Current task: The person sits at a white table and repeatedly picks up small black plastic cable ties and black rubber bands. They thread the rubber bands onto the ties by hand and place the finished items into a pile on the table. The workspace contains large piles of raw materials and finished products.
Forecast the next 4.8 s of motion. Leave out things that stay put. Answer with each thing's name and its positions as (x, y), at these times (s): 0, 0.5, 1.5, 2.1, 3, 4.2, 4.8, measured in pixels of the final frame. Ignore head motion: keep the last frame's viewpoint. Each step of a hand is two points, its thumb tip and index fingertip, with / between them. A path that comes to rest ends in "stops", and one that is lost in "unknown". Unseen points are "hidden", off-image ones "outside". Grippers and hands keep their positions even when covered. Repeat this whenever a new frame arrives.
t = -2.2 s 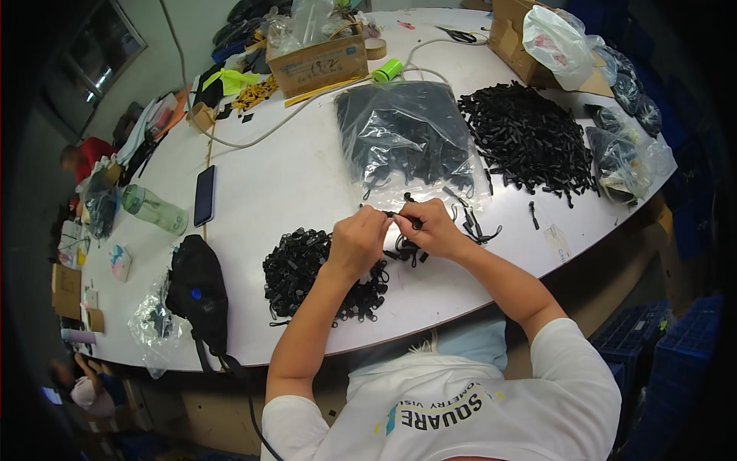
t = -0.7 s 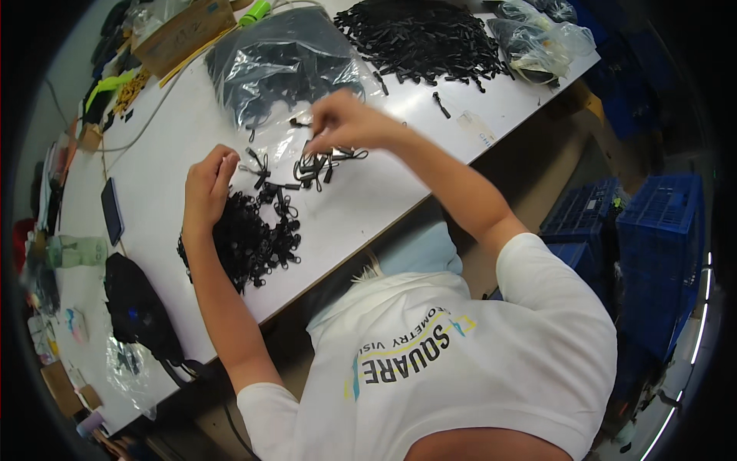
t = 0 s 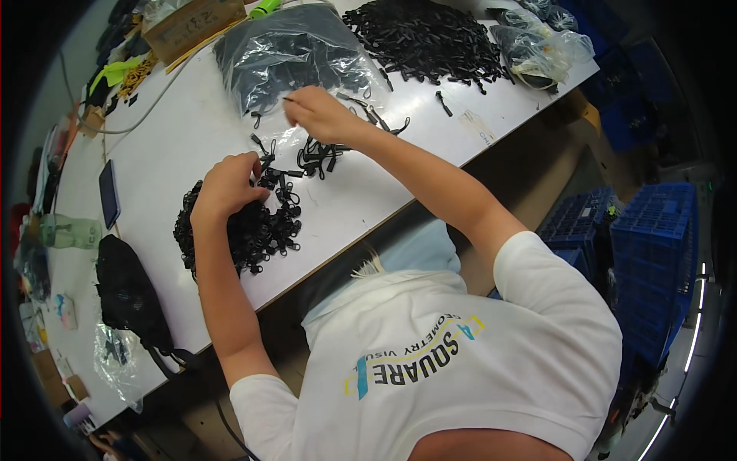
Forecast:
black zipper pull with cord loop: (289, 100) (285, 134) (265, 149) (266, 147) (269, 144) (282, 136) (276, 138)
black zipper slider: hidden (253, 179) (260, 145) (262, 142) (262, 142) (269, 131) (271, 136)
left hand: (262, 193)/(253, 178) (257, 180)/(253, 176) (258, 149)/(252, 152) (262, 149)/(256, 152) (258, 134)/(260, 149) (265, 132)/(265, 129) (267, 143)/(271, 125)
right hand: (284, 104)/(289, 118) (275, 125)/(284, 142) (273, 159)/(282, 152) (279, 153)/(282, 152) (270, 154)/(282, 147) (273, 145)/(279, 141) (279, 147)/(286, 141)

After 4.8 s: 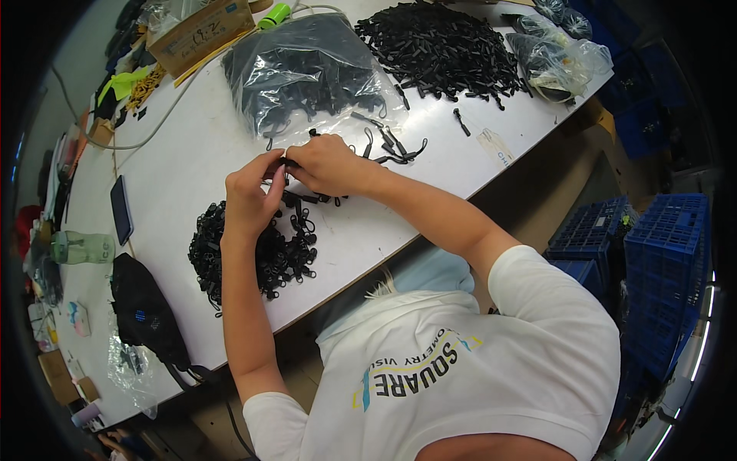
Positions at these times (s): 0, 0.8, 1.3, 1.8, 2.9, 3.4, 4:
black zipper pull with cord loop: hidden hidden hidden hidden hidden (295, 161) (258, 150)
left hand: (278, 169)/(281, 151) (279, 160)/(275, 153) (291, 160)/(283, 159) (275, 158)/(274, 160) (270, 175)/(247, 188) (295, 173)/(294, 174) (265, 151)/(266, 147)
right hand: (291, 172)/(298, 165) (291, 169)/(297, 163) (292, 172)/(296, 169) (295, 172)/(301, 165) (415, 70)/(409, 76) (287, 111)/(281, 115) (266, 129)/(260, 113)

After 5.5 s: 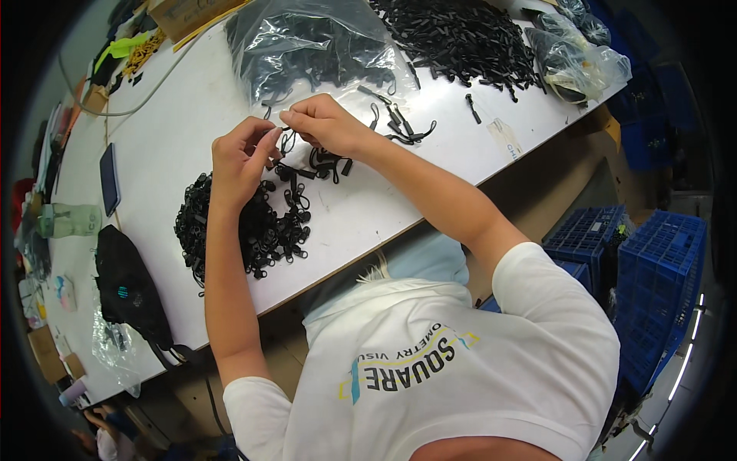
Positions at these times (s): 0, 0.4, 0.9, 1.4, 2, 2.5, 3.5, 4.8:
black zipper pull with cord loop: (284, 129) (282, 120) (294, 122) (294, 125) (292, 133) (283, 146) (282, 146) (294, 134)
black zipper slider: hidden hidden hidden hidden (276, 170) (276, 155) (279, 145) (272, 120)
left hand: (275, 130)/(277, 133) (259, 126)/(259, 129) (202, 132)/(197, 147) (269, 157)/(268, 150) (274, 175)/(271, 167) (269, 156)/(266, 153) (277, 140)/(271, 147) (276, 120)/(288, 115)
right hand: (280, 116)/(301, 138) (298, 125)/(287, 128) (294, 119)/(303, 129) (292, 123)/(313, 127) (293, 134)/(304, 131) (288, 147)/(287, 140) (288, 156)/(296, 149) (281, 148)/(293, 142)

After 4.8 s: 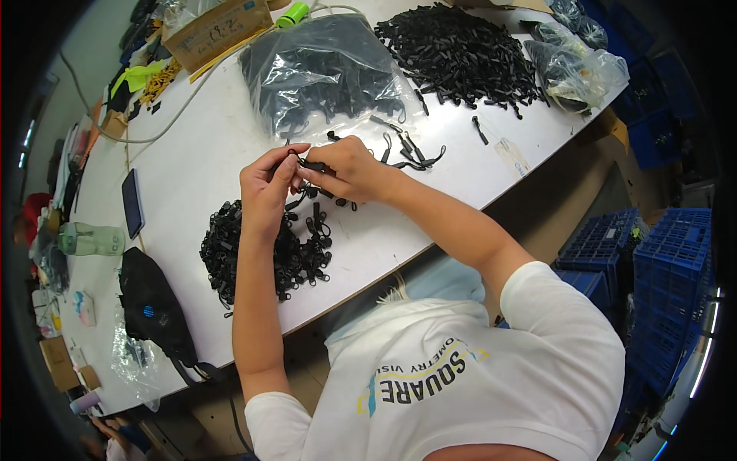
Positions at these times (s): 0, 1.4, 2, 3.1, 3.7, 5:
black zipper pull with cord loop: (313, 166) (309, 166) (315, 166) (313, 176) (313, 172) (300, 173)
black zipper slider: (293, 153) (304, 166) hidden (306, 171) (306, 171) (291, 170)
left hand: (296, 154)/(306, 148) (300, 172)/(305, 155) (316, 169)/(312, 166) (301, 167)/(297, 164) (301, 164)/(295, 173) (286, 163)/(278, 178)
right hand: (302, 179)/(313, 173) (314, 175)/(322, 168) (312, 178)/(323, 172) (315, 186)/(323, 180) (313, 181)/(320, 175) (302, 184)/(309, 180)

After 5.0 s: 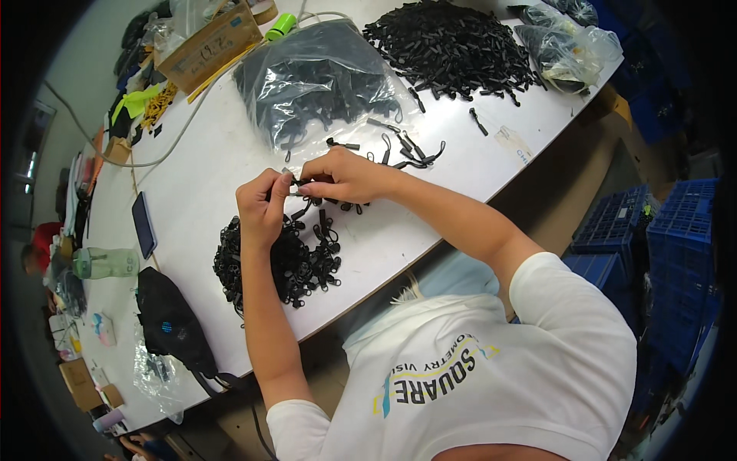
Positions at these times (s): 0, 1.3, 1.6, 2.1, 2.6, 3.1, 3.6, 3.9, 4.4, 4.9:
black zipper pull with cord loop: (302, 182) (285, 179) (291, 181) (280, 182) (270, 183) (261, 178) (269, 181) (265, 178) (258, 173) (251, 168)
left hand: (287, 173)/(281, 189) (296, 174)/(292, 171) (313, 178)/(298, 162) (293, 170)/(286, 168) (259, 170)/(263, 178) (255, 170)/(260, 178) (259, 173)/(264, 181) (248, 171)/(251, 174) (256, 168)/(250, 173) (245, 174)/(240, 172)
right hand: (304, 192)/(311, 188) (325, 153)/(306, 143) (316, 164)/(285, 151) (278, 180)/(255, 169) (283, 211)/(287, 200) (285, 235)/(290, 230) (286, 235)/(290, 224) (277, 225)/(278, 214) (254, 202)/(265, 196) (274, 186)/(262, 179)

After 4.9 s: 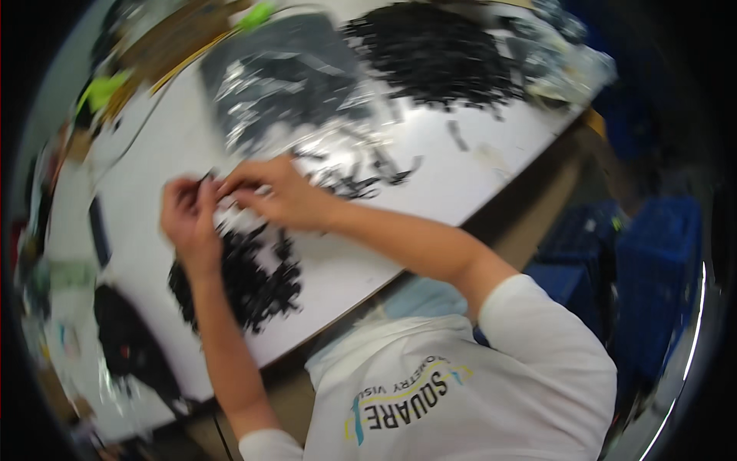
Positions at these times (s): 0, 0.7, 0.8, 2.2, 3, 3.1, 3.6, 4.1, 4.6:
black zipper pull with cord loop: (212, 177) (261, 176) (261, 175) (267, 185) (260, 177) (261, 181) (262, 172) (262, 177) (260, 181)
black zipper slider: hidden (238, 185) (237, 184) (253, 185) (247, 177) (246, 179) (249, 170) (258, 179) (255, 179)
left hand: (205, 184)/(199, 180) (226, 179)/(225, 179) (227, 178)/(226, 179) (241, 179)/(253, 192) (238, 175)/(247, 167) (236, 175)/(244, 168) (247, 182)/(249, 176) (253, 189)/(253, 172) (247, 182)/(246, 175)
right hand: (237, 200)/(224, 191) (249, 186)/(252, 175) (249, 186)/(252, 176) (256, 197)/(265, 186) (250, 193)/(261, 182) (250, 196)/(258, 185) (254, 187)/(265, 179) (268, 184)/(276, 175) (265, 189)/(275, 179)

